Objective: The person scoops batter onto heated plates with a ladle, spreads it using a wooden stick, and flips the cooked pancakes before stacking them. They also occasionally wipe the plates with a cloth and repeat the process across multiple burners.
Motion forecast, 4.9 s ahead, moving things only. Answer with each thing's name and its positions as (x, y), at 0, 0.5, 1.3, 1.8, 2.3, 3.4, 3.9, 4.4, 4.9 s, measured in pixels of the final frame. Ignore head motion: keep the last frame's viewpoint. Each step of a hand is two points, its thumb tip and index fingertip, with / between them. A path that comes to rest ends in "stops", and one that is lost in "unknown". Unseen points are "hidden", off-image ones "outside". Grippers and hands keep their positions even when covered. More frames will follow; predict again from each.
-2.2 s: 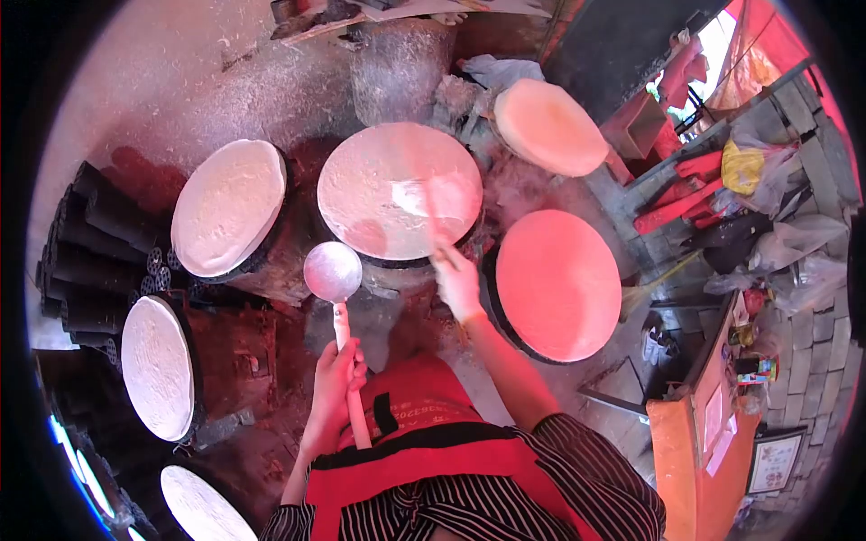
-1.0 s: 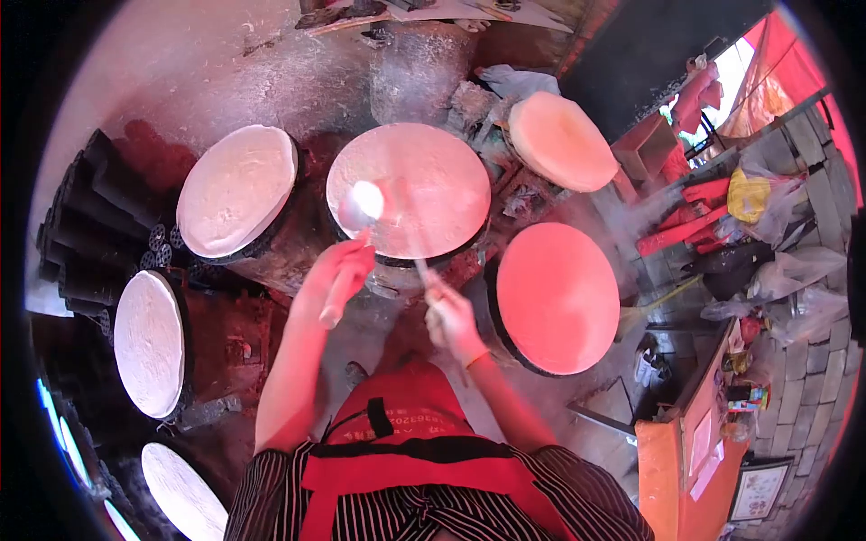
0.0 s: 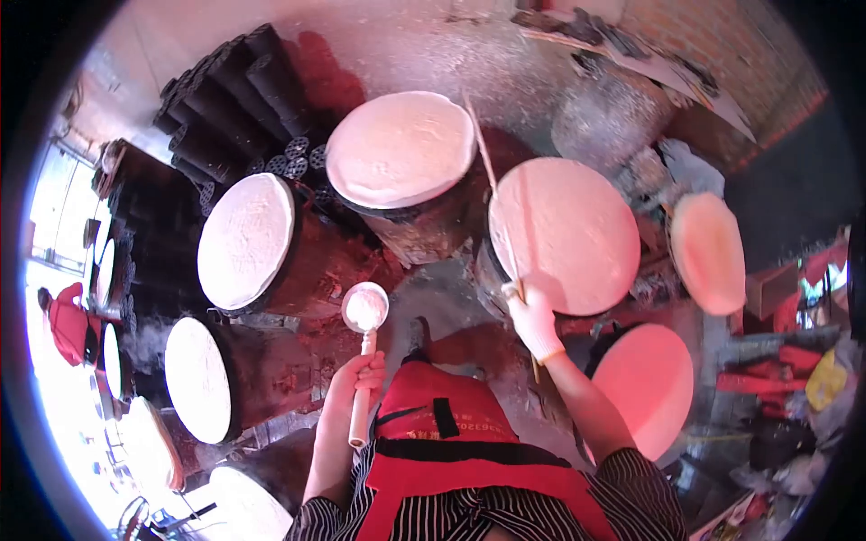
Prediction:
metal ladle with pale handle: (367, 360) (264, 295) (316, 234) (437, 300) (417, 398) outside outside outside outside
long flat wooden spreading stick: (503, 237) (298, 178) (756, 89) (723, 312) (679, 265) outside outside outside (277, 504)
large thin round pancake: (401, 149) (396, 148) (644, 65) (717, 250) (709, 247) stops
left hand: (367, 354)/(379, 352) (266, 290)/(271, 285) (318, 233)/(321, 230) (430, 294)/(445, 289) (406, 399)/(426, 386) outside outside unknown
right hand: (509, 290)/(510, 291) (330, 196)/(340, 165) (730, 98)/(729, 104) (729, 299)/(726, 301) (645, 289)/(648, 291) outside outside outside (357, 496)/(325, 496)

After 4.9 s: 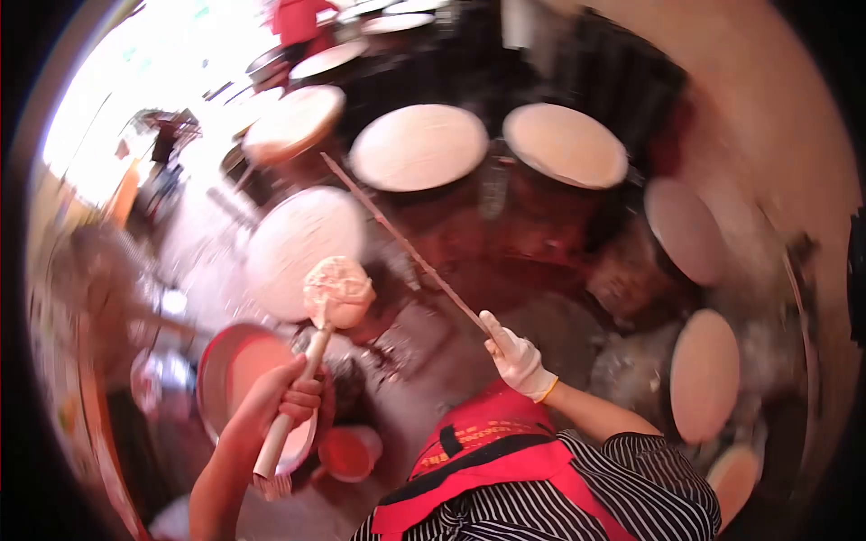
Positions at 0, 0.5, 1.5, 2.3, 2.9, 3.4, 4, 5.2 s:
metal ladle with pale handle: (310, 364) (712, 193) (719, 195) (630, 166) (616, 180) (630, 199) (631, 224) (525, 187)
long flat wooden spreading stick: (426, 266) (730, 208) (714, 259) (709, 251) (718, 259) (725, 254) (707, 236) (649, 198)
left hand: (304, 352)/(324, 366) (718, 205)/(715, 197) (707, 198)/(706, 200) (637, 174)/(634, 173) (627, 191)/(625, 193) (641, 211)/(636, 208) (642, 237)/(636, 235) (535, 207)/(536, 205)
right hand: (495, 345)/(492, 313) (733, 284)/(742, 263) (707, 264)/(710, 265) (701, 252)/(701, 252) (714, 257)/(713, 256) (723, 263)/(720, 258) (720, 265)/(713, 259) (642, 199)/(642, 199)

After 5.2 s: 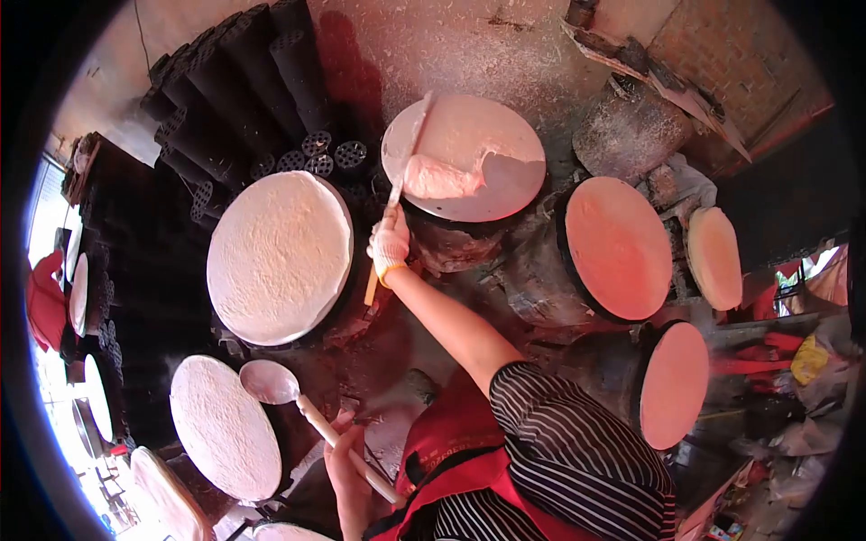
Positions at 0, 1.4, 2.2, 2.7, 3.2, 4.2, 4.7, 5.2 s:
metal ladle with pale handle: (322, 425) (464, 342) (466, 316) (457, 240) (472, 248) (347, 533) (279, 537) outside
long flat wooden spreading stick: (396, 193) (544, 177) (528, 210) (547, 215) (559, 202) (240, 379) (106, 187) hidden
large thin round pancake: (280, 257) (280, 257) (280, 257) (280, 257) (280, 257) (264, 265) (191, 224) (134, 473)
left hand: (354, 431)/(348, 416) (494, 343)/(484, 327) (480, 313)/(478, 313) (465, 233)/(467, 241) (482, 233)/(484, 239) (342, 531)/(344, 524) (277, 539)/(272, 527) outside
right hand: (393, 207)/(392, 200) (548, 191)/(539, 183) (534, 218)/(532, 203) (555, 242)/(550, 229) (557, 227)/(550, 215) (266, 341)/(264, 328) (155, 229)/(160, 225) unknown

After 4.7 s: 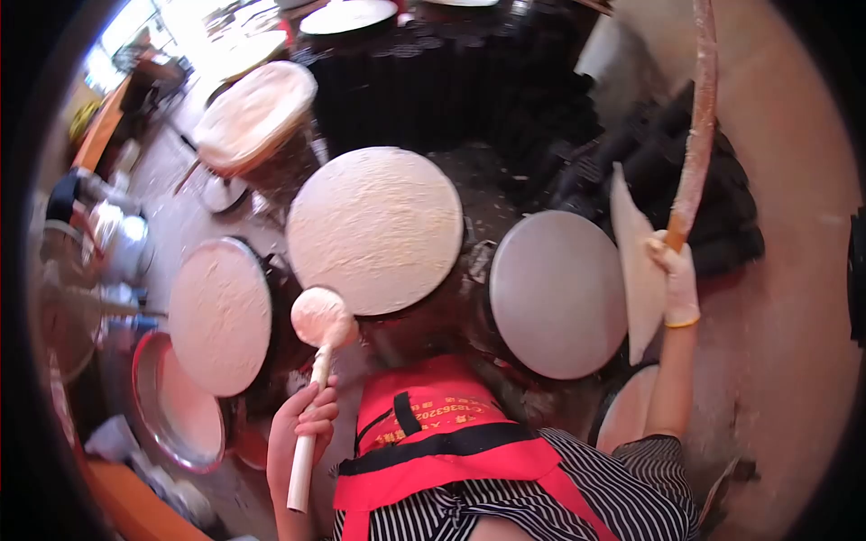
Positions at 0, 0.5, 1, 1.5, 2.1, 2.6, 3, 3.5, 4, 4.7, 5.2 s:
metal ladle with pale handle: (315, 390) (192, 378) (139, 338) (158, 331) (615, 330) (605, 324) (615, 282) (460, 398) outside outside outside
long flat wooden spreading stick: (694, 169) outside (290, 95) (326, 142) (662, 346) (619, 373) (616, 362) (596, 309) (584, 340) (599, 359) (602, 345)
large thin round pancake: (636, 264) (293, 98) (234, 111) (255, 113) stops
left hand: (309, 384)/(325, 381) (188, 371)/(197, 367) (137, 336)/(145, 332) (162, 328)/(170, 326) (617, 345)/(620, 322) (607, 325)/(606, 315) (613, 299)/(610, 284) (466, 381)/(458, 401) outside outside outside
right hand: (649, 240)/(649, 243) outside/(273, 2) (277, 99)/(273, 105) (322, 163)/(320, 170) (658, 423)/(669, 399) (592, 417)/(609, 402) (605, 379)/(615, 366) (589, 322)/(594, 309) (578, 352)/(587, 337) (608, 384)/(604, 366) (623, 375)/(614, 361)

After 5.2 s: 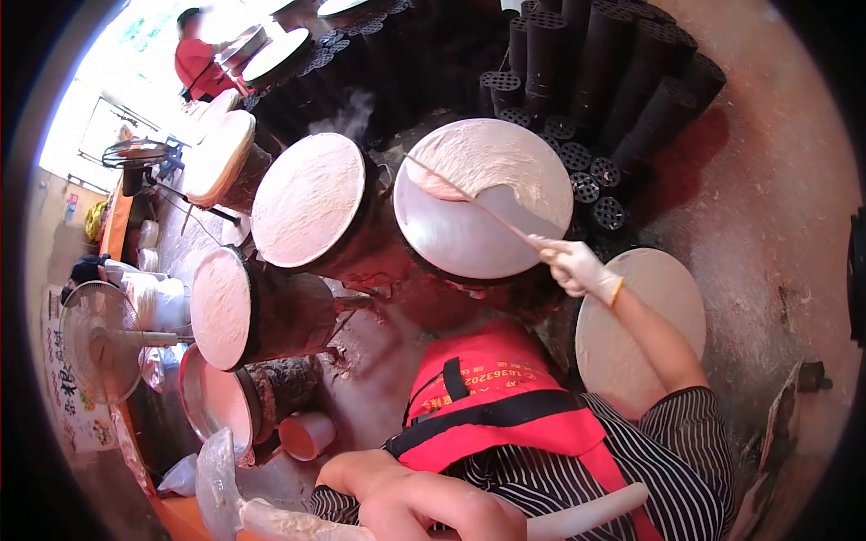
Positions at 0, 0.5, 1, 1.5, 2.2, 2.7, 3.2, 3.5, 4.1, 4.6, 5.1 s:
metal ladle with pale handle: (392, 532) (447, 498) (322, 501) (236, 360) (263, 377) (284, 374) (328, 362) (363, 363) (368, 353) (362, 360) (408, 280)
long flat wooden spreading stick: (501, 219) (509, 189) (526, 266) (403, 231) (442, 292) (468, 291) (517, 293) (524, 283) (501, 275) (498, 266) (509, 307)
left hand: outside outside outside (252, 353)/(254, 362) (280, 381)/(287, 377) (303, 376)/(311, 375) (350, 365)/(359, 362) (384, 363)/(391, 363) (375, 357)/(379, 351) (365, 357)/(373, 359) (419, 276)/(418, 281)
right hand: (545, 249)/(532, 236) (547, 229)/(535, 218) (538, 297)/(533, 280) (394, 256)/(387, 260) (437, 299)/(435, 296) (464, 314)/(469, 295) (522, 324)/(519, 308) (534, 317)/(530, 301) (494, 295)/(500, 278) (499, 279)/(508, 260) (497, 337)/(508, 317)

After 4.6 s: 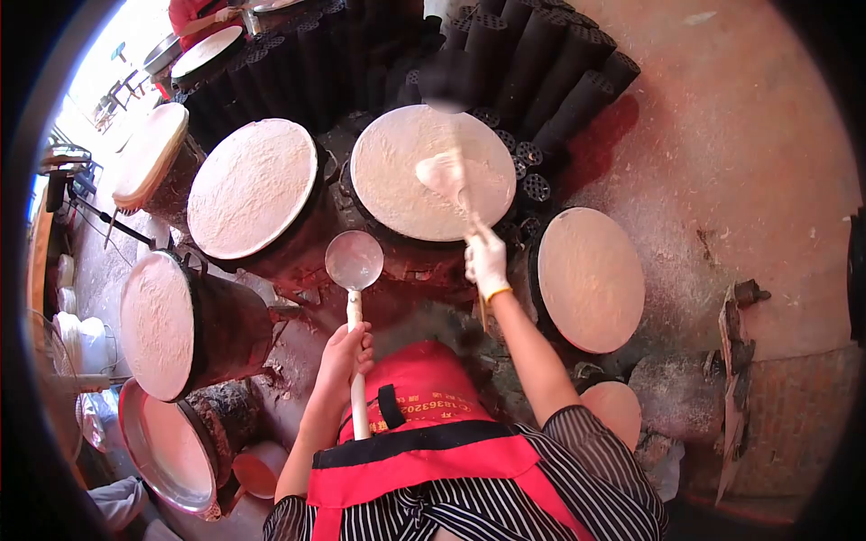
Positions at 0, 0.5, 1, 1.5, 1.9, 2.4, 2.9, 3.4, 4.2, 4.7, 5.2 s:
metal ladle with pale handle: (356, 329) (386, 243) (349, 265) (294, 368) (292, 333) (259, 359) (252, 394) (201, 480) (175, 487) (167, 464) (133, 433)
long flat wooden spreading stick: (470, 223) (484, 259) (469, 251) (371, 307) (275, 342) (262, 371) (256, 404) (206, 493) (178, 493) (169, 467) (141, 437)
large thin round pancake: (157, 325) (157, 325) (157, 325) (157, 325) (157, 325) (157, 325) (157, 325) (157, 325) (131, 326) (117, 137) (149, 153)
left hand: (361, 324)/(367, 326) (397, 238)/(396, 243) (360, 241)/(367, 248) (299, 353)/(301, 364) (288, 327)/(299, 329) (254, 360)/(264, 351) (237, 401)/(246, 390) (196, 480)/(201, 471) (170, 487)/(174, 478) (164, 467)/(165, 457) (131, 439)/(137, 431)
right hand: (473, 234)/(476, 217) (479, 288)/(482, 270) (468, 278)/(474, 260) (392, 335)/(393, 310) (314, 276)/(319, 275) (420, 101)/(429, 106) (378, 94)/(383, 90) (153, 284)/(146, 259) (103, 307)/(104, 314) (137, 124)/(136, 111) (154, 144)/(162, 147)

